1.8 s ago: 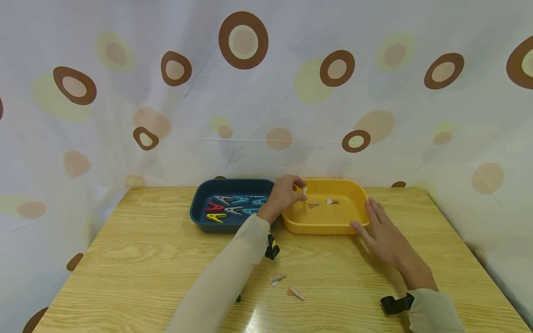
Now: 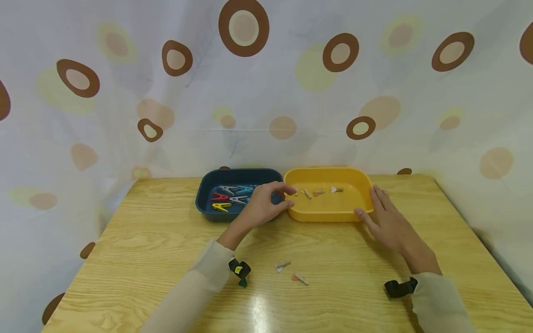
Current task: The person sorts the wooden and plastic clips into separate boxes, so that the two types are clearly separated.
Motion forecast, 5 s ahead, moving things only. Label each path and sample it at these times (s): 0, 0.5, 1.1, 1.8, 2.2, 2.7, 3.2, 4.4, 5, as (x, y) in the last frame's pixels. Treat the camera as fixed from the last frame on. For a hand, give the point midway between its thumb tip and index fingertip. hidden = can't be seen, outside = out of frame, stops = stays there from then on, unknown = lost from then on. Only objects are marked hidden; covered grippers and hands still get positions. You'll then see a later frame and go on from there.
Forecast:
small wooden clip with green heart: (244, 282) (244, 282) (244, 282) (244, 282) (244, 282) (244, 282) (245, 280) (247, 262) (250, 255)
left hand: (300, 197) (290, 210) (273, 228) (259, 249) (257, 260) (257, 272) (256, 275) (257, 258) (259, 250)

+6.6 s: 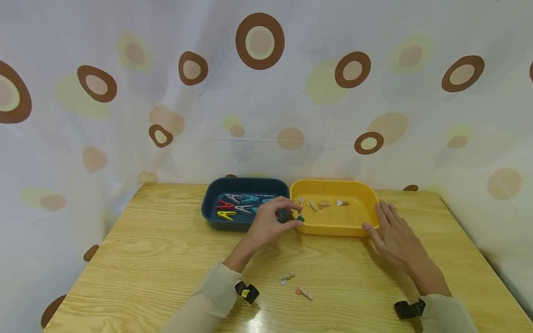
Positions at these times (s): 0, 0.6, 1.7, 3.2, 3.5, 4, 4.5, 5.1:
small wooden clip with green heart: (300, 217) (320, 209) (331, 208) (330, 215) stops
left hand: (307, 215) (327, 206) (337, 205) (322, 213) (320, 225) (310, 236) (303, 250) (296, 267)

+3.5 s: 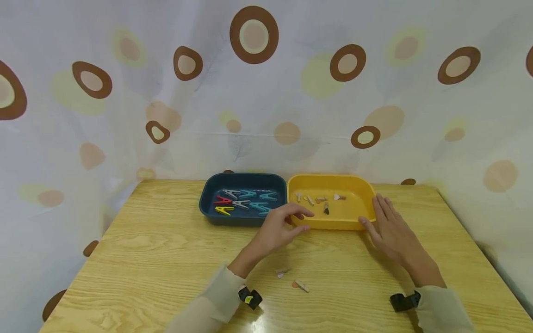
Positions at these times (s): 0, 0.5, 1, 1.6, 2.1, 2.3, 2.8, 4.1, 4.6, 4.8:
small wooden clip with pale gray heart: (283, 272) (283, 272) (283, 272) (283, 272) (284, 270) (283, 271) (285, 272) (290, 257) (295, 231) (298, 223)
left hand: (316, 219) (306, 230) (299, 244) (293, 261) (292, 266) (292, 268) (294, 270) (298, 255) (302, 229) (304, 221)

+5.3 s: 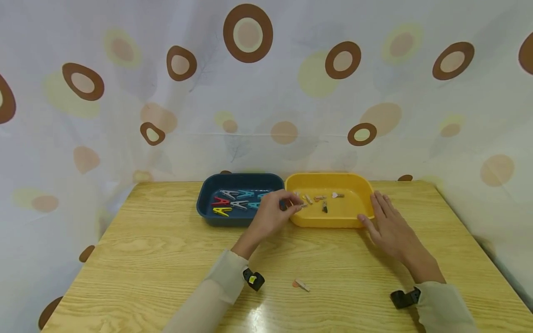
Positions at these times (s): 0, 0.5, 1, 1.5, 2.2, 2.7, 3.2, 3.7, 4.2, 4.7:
small wooden clip with pale gray heart: (301, 205) (305, 196) (305, 194) (305, 194) (302, 208) stops
left hand: (307, 205) (311, 195) (312, 193) (312, 192) (310, 192) (308, 195) (308, 205) (308, 220) (309, 236) (308, 252)

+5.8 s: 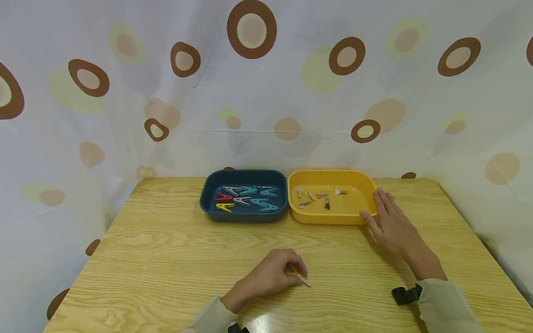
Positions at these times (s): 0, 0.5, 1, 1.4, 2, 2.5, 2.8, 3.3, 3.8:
small wooden clip with orange heart: (303, 280) (304, 279) (305, 276) (306, 266) (310, 243) (318, 228) (324, 223) (331, 208) (336, 200)
left hand: (309, 274) (309, 275) (311, 271) (311, 262) (315, 240) (322, 226) (327, 221) (335, 206) (341, 199)

